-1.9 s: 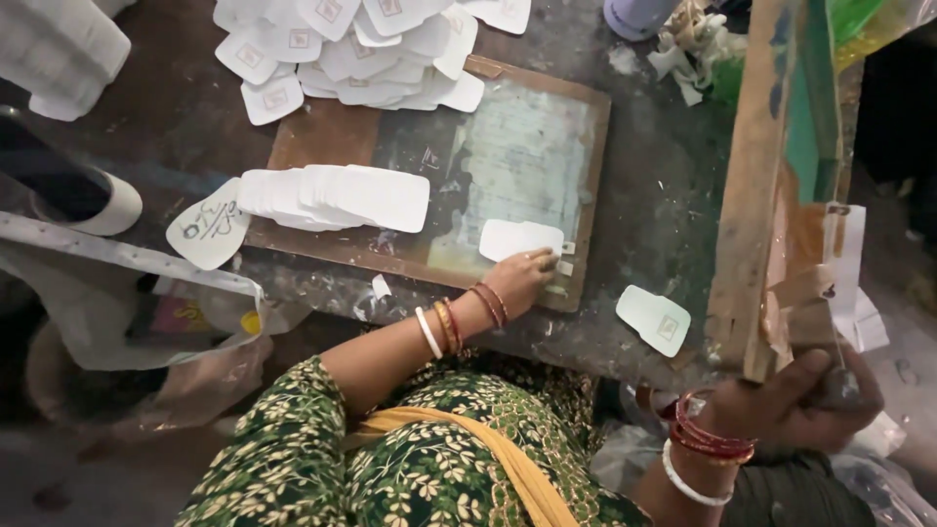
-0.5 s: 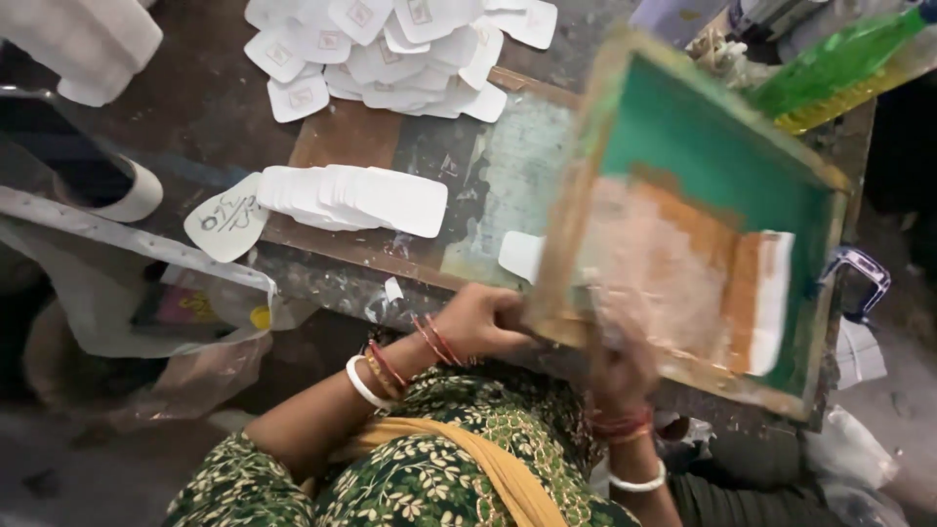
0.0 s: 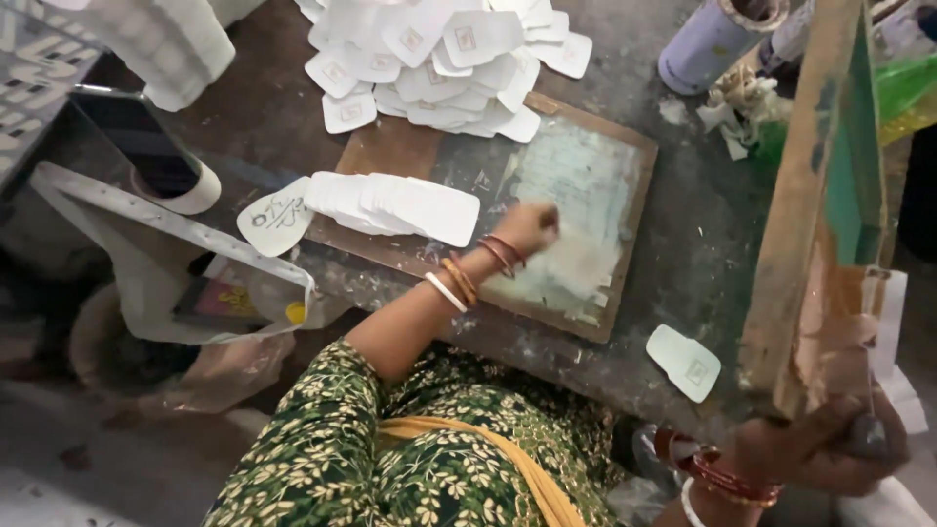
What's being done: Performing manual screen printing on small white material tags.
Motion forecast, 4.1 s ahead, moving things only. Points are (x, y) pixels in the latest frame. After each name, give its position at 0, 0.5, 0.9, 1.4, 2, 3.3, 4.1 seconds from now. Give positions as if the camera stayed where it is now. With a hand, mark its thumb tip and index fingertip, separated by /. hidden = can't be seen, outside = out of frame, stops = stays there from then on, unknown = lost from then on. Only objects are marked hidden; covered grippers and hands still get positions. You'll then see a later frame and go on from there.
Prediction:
wooden screen printing frame with green mesh: (827, 205) (815, 212) (820, 218) (808, 238) (692, 263) (798, 204) (814, 210)
small ink squeegee: (852, 384) (832, 376) (824, 363) (816, 365) (577, 264) (806, 359) (810, 358)
small white tag: (439, 212) (437, 213) (538, 250) (551, 270) (521, 256) (579, 285) hidden
small white tag: hidden hidden (425, 208) (425, 208) (425, 208) (425, 208) (459, 237)
left hand: (549, 224)/(548, 220) (459, 247)/(457, 232) (556, 290)/(566, 278) (568, 312)/(580, 300) (525, 341)/(496, 322) (545, 257)/(545, 247) (483, 262)/(483, 253)
right hand: (844, 404)/(861, 396) (835, 405)/(849, 408) (826, 402)/(841, 401) (824, 402)/(842, 400) (583, 284)/(575, 268) (805, 393)/(821, 392) (806, 399)/(824, 399)

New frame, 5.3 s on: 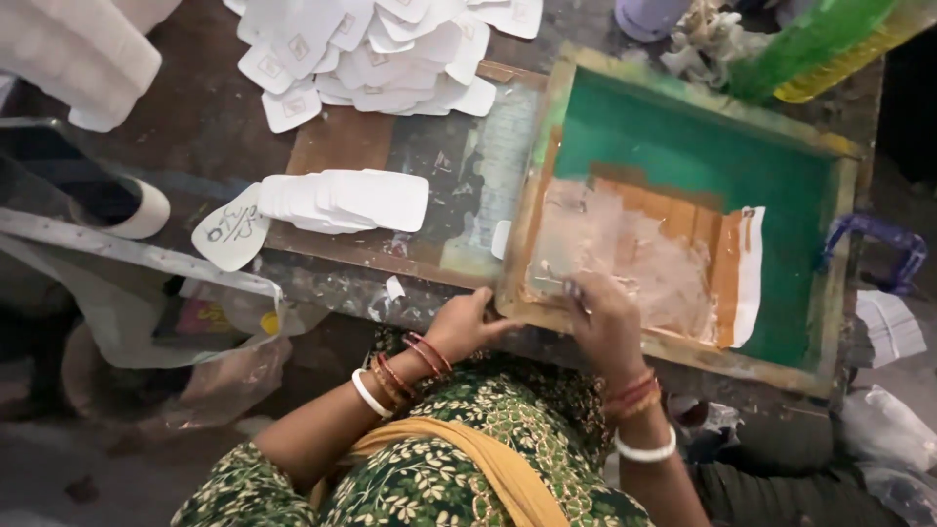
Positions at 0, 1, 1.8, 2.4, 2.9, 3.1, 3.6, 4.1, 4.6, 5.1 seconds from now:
wooden screen printing frame with green mesh: (679, 220) (774, 171) (806, 162) (808, 202) (749, 198) (680, 224) (672, 225) (760, 165) (795, 168) (787, 181)
small ink squeegee: (568, 285) (774, 339) (819, 337) (820, 331) (717, 321) (570, 285) (550, 281) (762, 314) (833, 347) (812, 337)
small white tag: (501, 239) (544, 258) hidden hidden hidden hidden hidden hidden hidden hidden
small white tag: (389, 199) (389, 199) (388, 200) (547, 243) (521, 247) (521, 247) (521, 247) (533, 251) (409, 9) hidden
left hand: (521, 316)/(500, 313) (530, 254)/(516, 231) (425, 232)/(423, 225) (558, 285)/(573, 272) (557, 335)/(563, 332) (516, 318)/(486, 312) (500, 325)/(474, 310) (519, 257)/(516, 227) (430, 194)/(409, 166) (417, 236)/(411, 230)
right hand: (579, 285)/(580, 271) (763, 353)/(777, 353) (822, 377)/(837, 375) (828, 372)/(847, 369) (716, 332)/(721, 326) (588, 288)/(592, 276) (549, 308)/(535, 287) (759, 342)/(767, 344) (838, 387)/(855, 384) (818, 377)/(842, 370)

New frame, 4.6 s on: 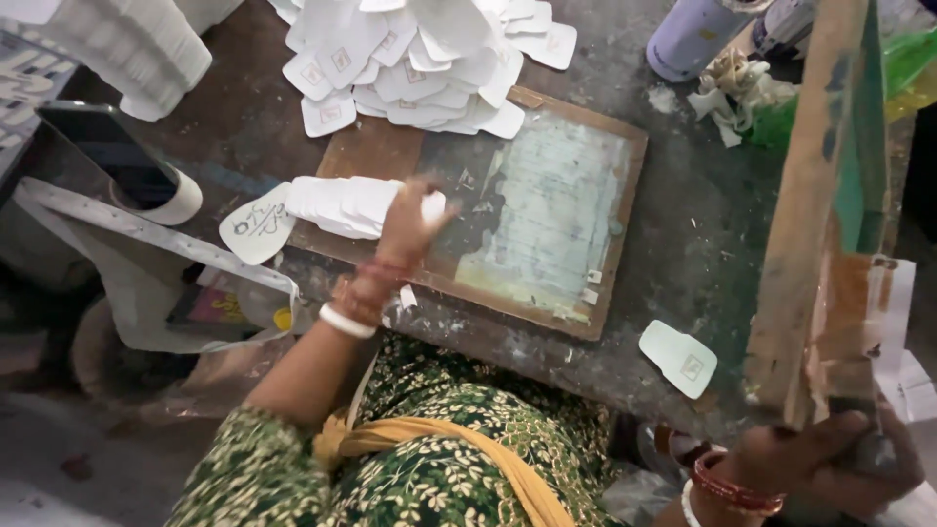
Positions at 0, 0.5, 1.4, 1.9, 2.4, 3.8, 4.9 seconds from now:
wooden screen printing frame with green mesh: (823, 205) (814, 217) (846, 248) (844, 245) (735, 233) (758, 217) (811, 227)
small ink squeegee: (852, 381) (832, 369) (867, 399) (862, 391) (671, 336) (758, 362) (832, 367)
small white tag: (408, 206) (405, 211) (502, 238) (547, 267) (547, 265) (535, 191) hidden
small white tag: hidden hidden (386, 211) (386, 211) (386, 211) (386, 211) (549, 262)
left hand: (456, 202)/(437, 174) (438, 242)/(433, 236) (523, 287)/(539, 269) (559, 311)/(579, 301) (551, 351)/(559, 346) (499, 200)/(492, 193) (563, 307)/(578, 298)
right hand: (857, 420)/(872, 419) (837, 409)/(859, 405) (882, 456)/(915, 457) (873, 441)/(892, 438) (665, 343)/(672, 338) (752, 378)/(768, 375) (840, 407)/(854, 404)

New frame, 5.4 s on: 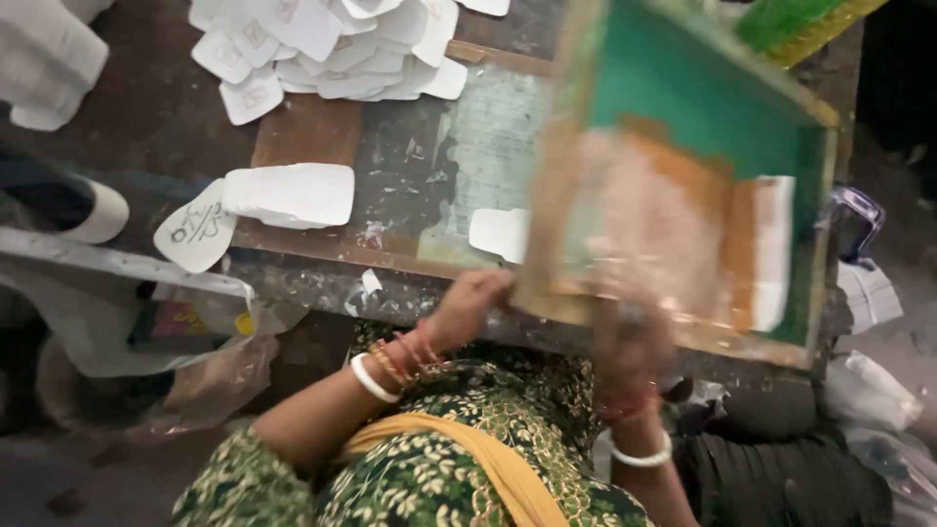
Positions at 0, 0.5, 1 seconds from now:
wooden screen printing frame with green mesh: (681, 176) (652, 193) (649, 197)
small ink squeegee: (627, 290) (589, 279) (540, 198)
left hand: (519, 299)/(515, 309) (494, 314)/(461, 302) (494, 315)/(463, 302)
right hand: (645, 299)/(641, 293) (588, 278)/(599, 276) (542, 238)/(531, 222)

